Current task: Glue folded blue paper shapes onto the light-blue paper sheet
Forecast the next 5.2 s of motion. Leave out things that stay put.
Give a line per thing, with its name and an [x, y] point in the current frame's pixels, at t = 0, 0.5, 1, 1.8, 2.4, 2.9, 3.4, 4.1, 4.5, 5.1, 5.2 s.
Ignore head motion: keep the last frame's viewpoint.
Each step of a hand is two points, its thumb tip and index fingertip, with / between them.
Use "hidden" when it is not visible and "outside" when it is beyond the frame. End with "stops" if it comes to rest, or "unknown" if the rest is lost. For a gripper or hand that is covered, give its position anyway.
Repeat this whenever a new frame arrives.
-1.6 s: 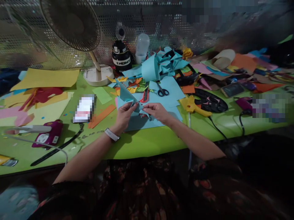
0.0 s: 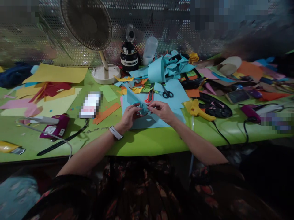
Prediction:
folded blue paper shape: [136, 101] [137, 101] [136, 102] [136, 102] [135, 101] [135, 101] [136, 101] [134, 100] [143, 112] [141, 116] [139, 112]
left hand: [142, 106]/[141, 105] [145, 107]/[144, 106] [146, 107]/[145, 108] [146, 107]/[145, 110] [144, 105]/[144, 106] [145, 105]/[143, 106] [144, 105]/[143, 105] [144, 109]/[143, 110] [144, 125]/[142, 124] [133, 123]/[134, 120] [134, 118]/[133, 116]
right hand: [148, 108]/[148, 109] [147, 108]/[149, 109] [148, 107]/[150, 108] [147, 110]/[150, 110] [147, 107]/[148, 112] [146, 108]/[148, 113] [144, 112]/[146, 116] [172, 91]/[171, 102] [151, 109]/[148, 96] [150, 122]/[158, 123] [148, 120]/[154, 123]

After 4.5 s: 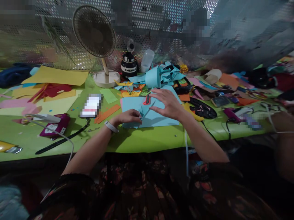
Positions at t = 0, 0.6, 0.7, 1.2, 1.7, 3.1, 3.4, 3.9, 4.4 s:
folded blue paper shape: [142, 111] [141, 115] [139, 111] [137, 100] stops
left hand: [143, 122]/[141, 123] [134, 121]/[134, 119] [135, 117]/[133, 115] [137, 101]/[135, 104] [140, 104]/[137, 108] [143, 106]/[141, 107] stops
right hand: [150, 108]/[148, 97] [149, 119]/[156, 121] [148, 118]/[152, 121] [140, 115]/[140, 118] [142, 117]/[139, 117] [143, 109]/[145, 110] stops

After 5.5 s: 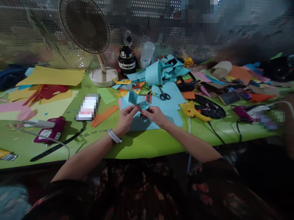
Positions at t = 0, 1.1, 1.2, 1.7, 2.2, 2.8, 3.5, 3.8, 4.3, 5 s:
folded blue paper shape: [134, 100] [138, 99] [137, 99] [140, 99] [140, 112] [137, 111] [137, 108] [138, 106] [137, 113] [137, 114]
yellow hot glue gun: [193, 111] [193, 111] [193, 111] [193, 111] [193, 111] [193, 111] [193, 111] [193, 111] [192, 110] [192, 103]
left hand: [140, 107]/[139, 110] [140, 108]/[137, 107] [142, 111]/[137, 107] [141, 111]/[139, 104] [138, 113]/[143, 108] [134, 112]/[138, 108] [133, 108]/[138, 102] [135, 109]/[134, 106] [126, 113]/[127, 109] [126, 117]/[131, 114]
right hand: [139, 113]/[142, 115] [145, 107]/[147, 115] [145, 107]/[147, 115] [163, 88]/[162, 99] [144, 114]/[145, 114] [145, 84]/[146, 87] [138, 110]/[136, 104] [143, 104]/[144, 99] [190, 111]/[190, 102] [189, 111]/[193, 104]

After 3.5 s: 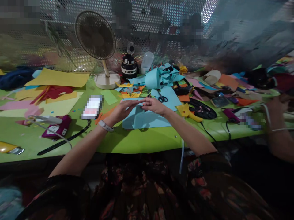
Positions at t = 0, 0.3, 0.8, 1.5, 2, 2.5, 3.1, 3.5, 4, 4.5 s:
folded blue paper shape: [139, 107] [140, 106] [138, 112] stops
yellow hot glue gun: [188, 112] [188, 112] [187, 110] [187, 104] [148, 114] [143, 118] [142, 119] [142, 121] [142, 124] [142, 123]
left hand: [135, 107]/[140, 102] [137, 108]/[136, 106] [128, 112]/[129, 109] [129, 116]/[132, 113] unknown
right hand: [140, 109]/[138, 104] [144, 104]/[145, 100] [185, 111]/[185, 104] [184, 111]/[188, 105] [146, 120]/[149, 118] [141, 125]/[146, 123] [141, 124]/[145, 123] [141, 127]/[146, 124] [141, 129]/[144, 125] [141, 130]/[145, 125]

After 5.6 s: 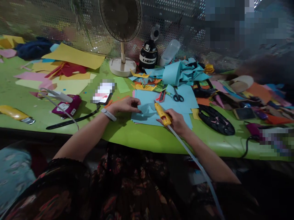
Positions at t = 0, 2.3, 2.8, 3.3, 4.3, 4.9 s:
yellow hot glue gun: [163, 114] [211, 121] stops
left hand: [141, 113]/[138, 110] [143, 116]/[144, 103] [146, 117]/[145, 102] [146, 118]/[147, 103] [146, 115]/[145, 106] [141, 115]/[143, 107]

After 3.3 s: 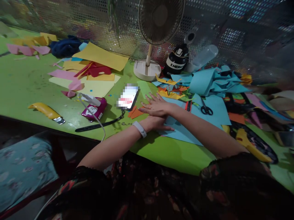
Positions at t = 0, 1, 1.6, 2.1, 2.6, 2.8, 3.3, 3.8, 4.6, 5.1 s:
orange paper strip: [136, 114] [136, 114] [136, 114] [136, 114] [136, 114] [153, 108] [173, 95] [226, 116] [200, 138] [190, 136]
left hand: [172, 130]/[173, 112] [174, 127]/[171, 116] [168, 127]/[170, 117] [171, 119]/[169, 111] [140, 110]/[141, 105] [140, 111]/[143, 111] [149, 108]/[146, 105] [177, 133]/[173, 121] [178, 133]/[177, 131] [174, 130]/[176, 130]
right hand: [138, 112]/[140, 105] [159, 89]/[159, 91] [204, 98]/[199, 100] [185, 98]/[182, 98] [157, 104]/[157, 100] [152, 111]/[148, 101] [175, 90]/[177, 90] [214, 120]/[214, 121] [190, 129]/[192, 129] [181, 134]/[180, 133]

